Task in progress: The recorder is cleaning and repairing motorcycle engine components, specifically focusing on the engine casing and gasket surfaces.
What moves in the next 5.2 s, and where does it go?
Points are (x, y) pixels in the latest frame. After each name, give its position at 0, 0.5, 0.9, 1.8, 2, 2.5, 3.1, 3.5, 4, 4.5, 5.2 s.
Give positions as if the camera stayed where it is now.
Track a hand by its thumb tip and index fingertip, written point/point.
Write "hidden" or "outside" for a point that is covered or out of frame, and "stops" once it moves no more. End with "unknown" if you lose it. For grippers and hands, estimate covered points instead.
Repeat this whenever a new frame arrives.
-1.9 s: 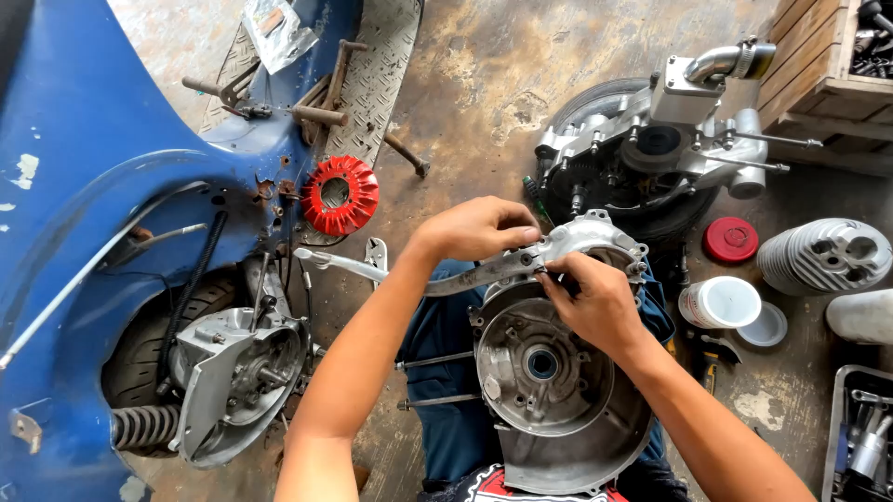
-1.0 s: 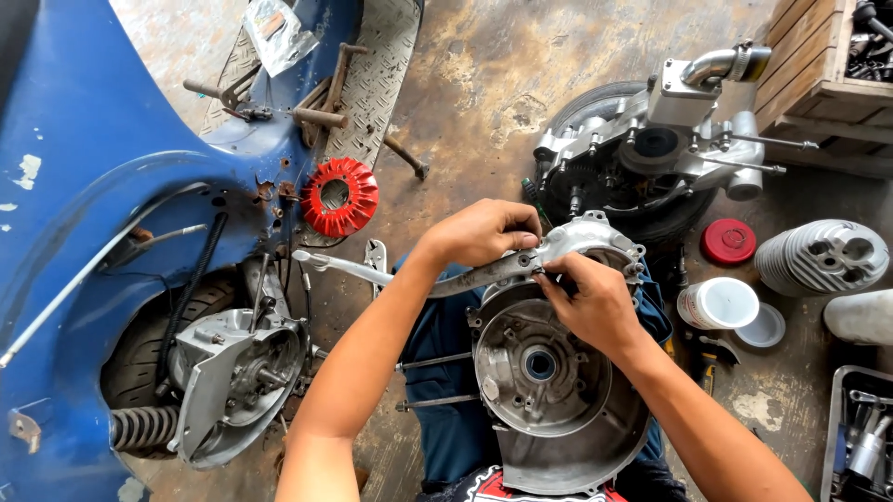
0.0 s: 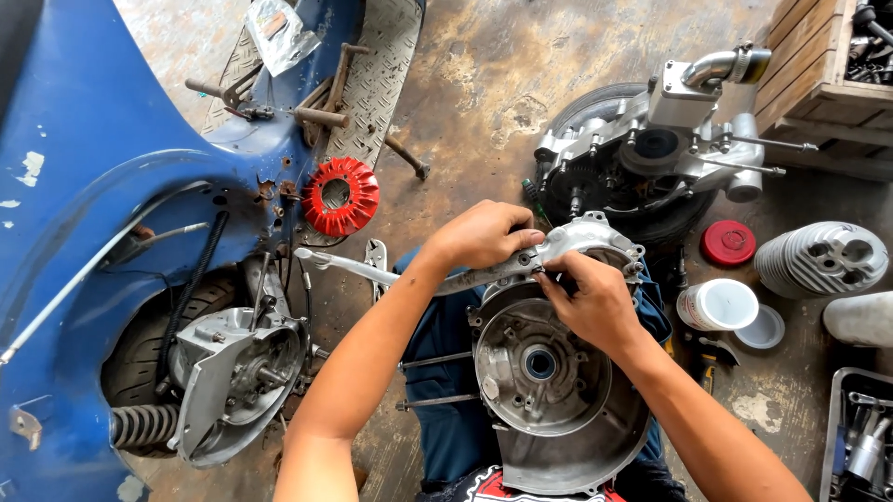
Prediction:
silver crankcase half with kick-start lever: (558, 356) (561, 357) (564, 363) (571, 370) (565, 356) (599, 356) (619, 333) (628, 344) (610, 345) (585, 321) (563, 321)
left hand: (539, 237)/(525, 246) (533, 232)/(521, 225) (522, 328)/(487, 290) (509, 310)/(489, 292) (493, 291)/(478, 279) (470, 292)/(496, 280) (508, 292)/(507, 258) (514, 294)/(494, 257) (499, 227)/(489, 187) (439, 267)/(507, 154) (461, 229)/(514, 182)
right hand: (539, 271)/(546, 266) (543, 273)/(546, 264) (623, 253)/(613, 255) (631, 245)/(620, 262) (620, 219)/(613, 247) (634, 202)/(621, 227) (645, 193)/(627, 225) (633, 200)/(621, 233) (627, 232)/(611, 257) (609, 249)/(580, 265) (617, 249)/(582, 252)

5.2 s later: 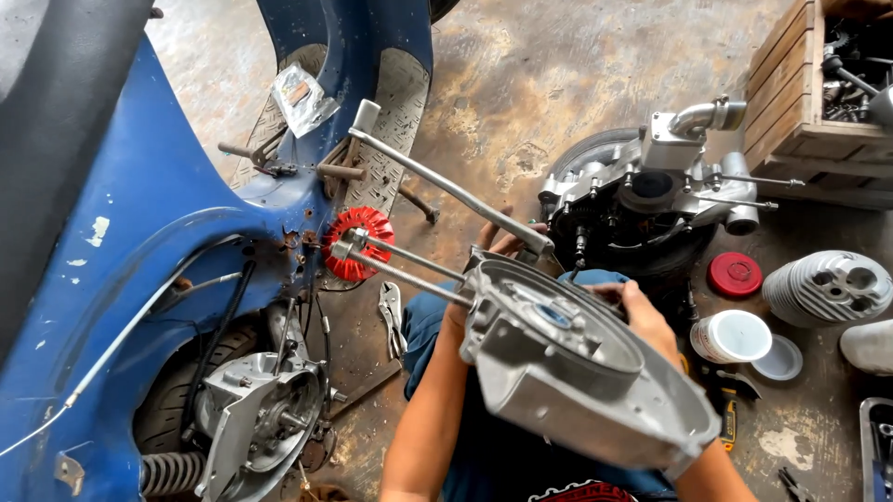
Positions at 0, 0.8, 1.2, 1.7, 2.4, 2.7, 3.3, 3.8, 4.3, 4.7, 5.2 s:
silver crankcase half with kick-start lever: (579, 356) (607, 238) (577, 217) (598, 223) (633, 227) (630, 226) (629, 228) (619, 217) (616, 230) (607, 230) (579, 233)
left hand: (477, 270)/(523, 225) (463, 256)/(506, 248) (445, 245)/(498, 236) (455, 260)/(506, 244) (515, 251)/(529, 240) (510, 246)/(518, 239) (504, 246)/(513, 235) (503, 241)/(512, 225) (471, 235)/(500, 216) (479, 228)/(513, 222) (478, 234)/(524, 234)
right hand: (626, 285)/(591, 288) (613, 287)/(602, 279) (631, 281)/(611, 271) (597, 313)/(633, 261) (648, 269)/(638, 258) (644, 270)/(639, 255) (640, 271)/(632, 264) (635, 258)/(630, 254) (648, 252)/(630, 267) (644, 255)/(631, 271) (618, 243)/(610, 260)

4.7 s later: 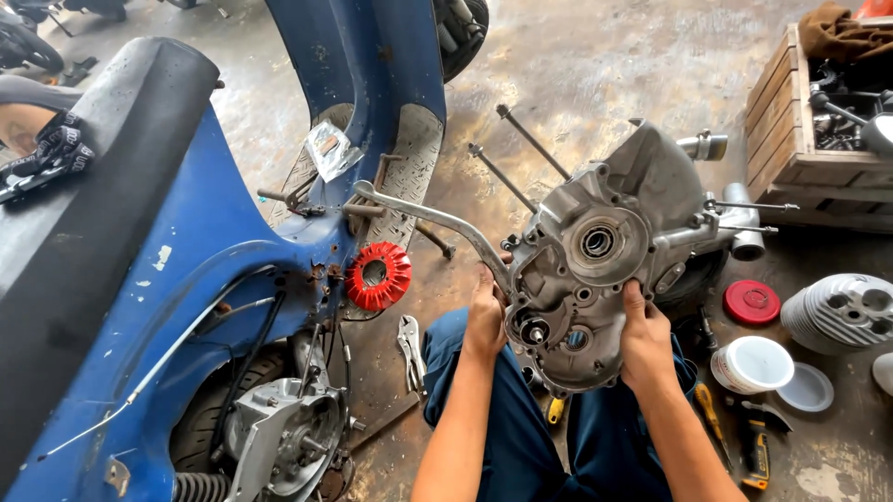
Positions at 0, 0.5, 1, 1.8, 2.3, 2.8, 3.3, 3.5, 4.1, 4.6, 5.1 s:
silver crankcase half with kick-start lever: (597, 261) (572, 265) (563, 257) (540, 259) (540, 290) (574, 323) (569, 319) (561, 313) (559, 309) (549, 323) (557, 364)
left hand: (480, 265)/(511, 258) (479, 270)/(522, 269) (482, 264)/(518, 266) (449, 273)/(466, 279) (441, 272)/(456, 264) (500, 306)/(505, 287) (499, 290)/(511, 286) (500, 282)/(502, 276) (505, 281)/(491, 255) (485, 302)/(482, 258) (485, 312)/(495, 272)
right hand: (632, 281)/(627, 298) (606, 271)/(604, 289) (593, 267)/(599, 280) (578, 302)/(586, 333) (569, 343)/(563, 363) (579, 386)/(573, 371) (583, 379)/(594, 362) (525, 354)/(532, 329) (520, 356)/(521, 328) (558, 262)/(621, 192) (598, 309)/(673, 247)

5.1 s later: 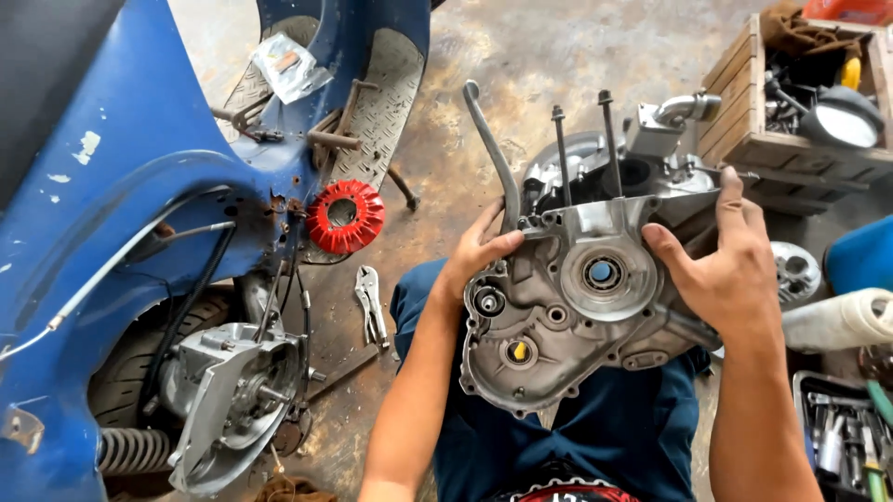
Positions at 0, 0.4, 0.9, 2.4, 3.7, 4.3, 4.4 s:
silver crankcase half with kick-start lever: (586, 293) (602, 319) (587, 292) (589, 271) stops
left hand: (512, 237)/(514, 201) (537, 261)/(519, 220) (522, 195)/(509, 183) (507, 186)/(497, 171) (477, 191)/(478, 193) (461, 187)/(469, 207) (467, 192)/(469, 210)
right hand: (648, 233)/(730, 173) (671, 264)/(744, 210) (587, 241)/(597, 200) (561, 299)/(581, 184) (543, 286)/(576, 184) stops

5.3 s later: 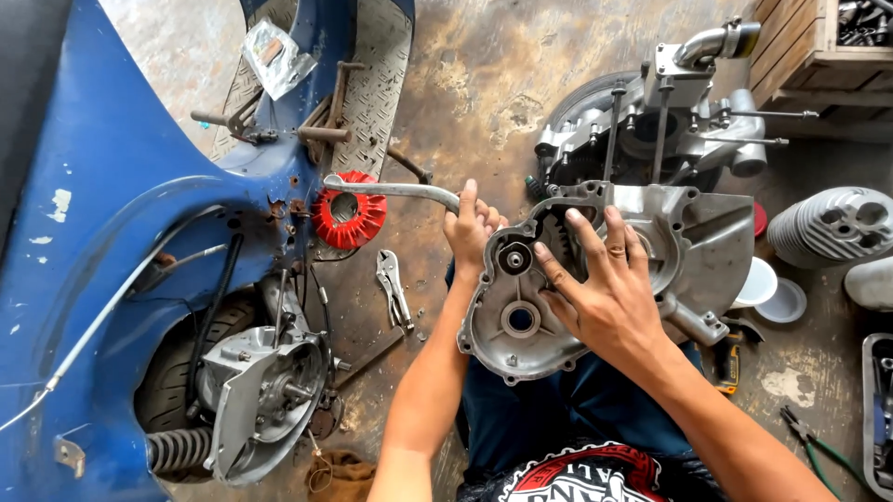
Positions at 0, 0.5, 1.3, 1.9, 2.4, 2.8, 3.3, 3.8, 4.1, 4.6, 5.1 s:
silver crankcase half with kick-start lever: (600, 272) (598, 273) (586, 285) (587, 295) (590, 288) (591, 286) (595, 301) stops
left hand: (466, 182)/(474, 212) (471, 184)/(473, 207) (466, 190)/(466, 202) (471, 196)/(471, 208) (462, 196)/(465, 204) (463, 199)/(463, 207) (493, 204)/(495, 198) (503, 237)/(507, 255) (513, 242)/(511, 255) (480, 229)/(488, 220) (452, 266)/(471, 273)
right hand: (545, 287)/(534, 244) (550, 287)/(525, 270) (525, 222)/(527, 201) (584, 204)/(581, 191) (587, 225)/(579, 199) (582, 232)/(579, 198) (556, 242)/(558, 200) (554, 231)/(558, 223) stops

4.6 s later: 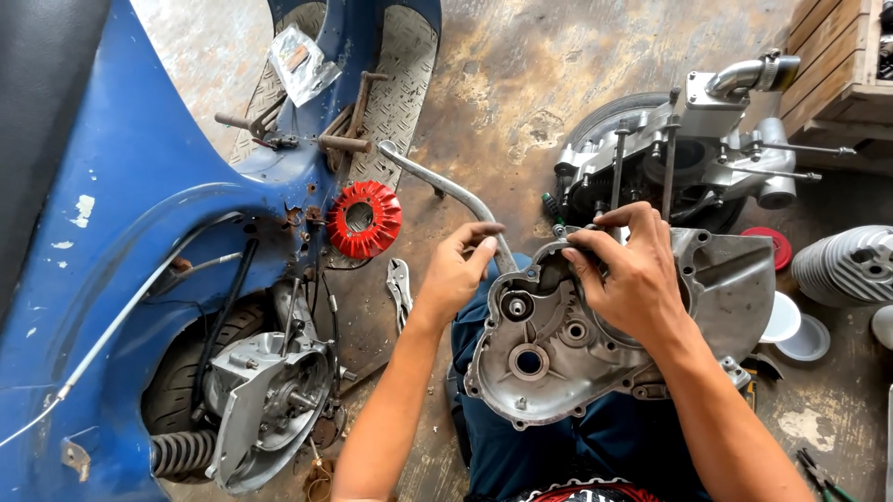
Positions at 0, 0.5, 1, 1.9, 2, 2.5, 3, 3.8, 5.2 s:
silver crankcase half with kick-start lever: (606, 318) (603, 320) (598, 316) (596, 317) (598, 317) (594, 315) (597, 315) (592, 318) (584, 321)
left hand: (494, 240)/(502, 232) (464, 276)/(482, 283) (490, 323)/(492, 319) (469, 377)/(475, 385) (469, 376)/(477, 383) (464, 379)/(476, 383) (471, 394)/(467, 379) (481, 200)/(483, 201) (482, 201)/(455, 192)
right hand: (570, 245)/(573, 239) (572, 246)/(575, 239) (573, 249)/(573, 235) (575, 246)/(573, 233) (573, 245)/(573, 232) (572, 243)/(572, 229) (576, 242)/(572, 228) (550, 321)/(564, 232) (561, 340)/(560, 230)

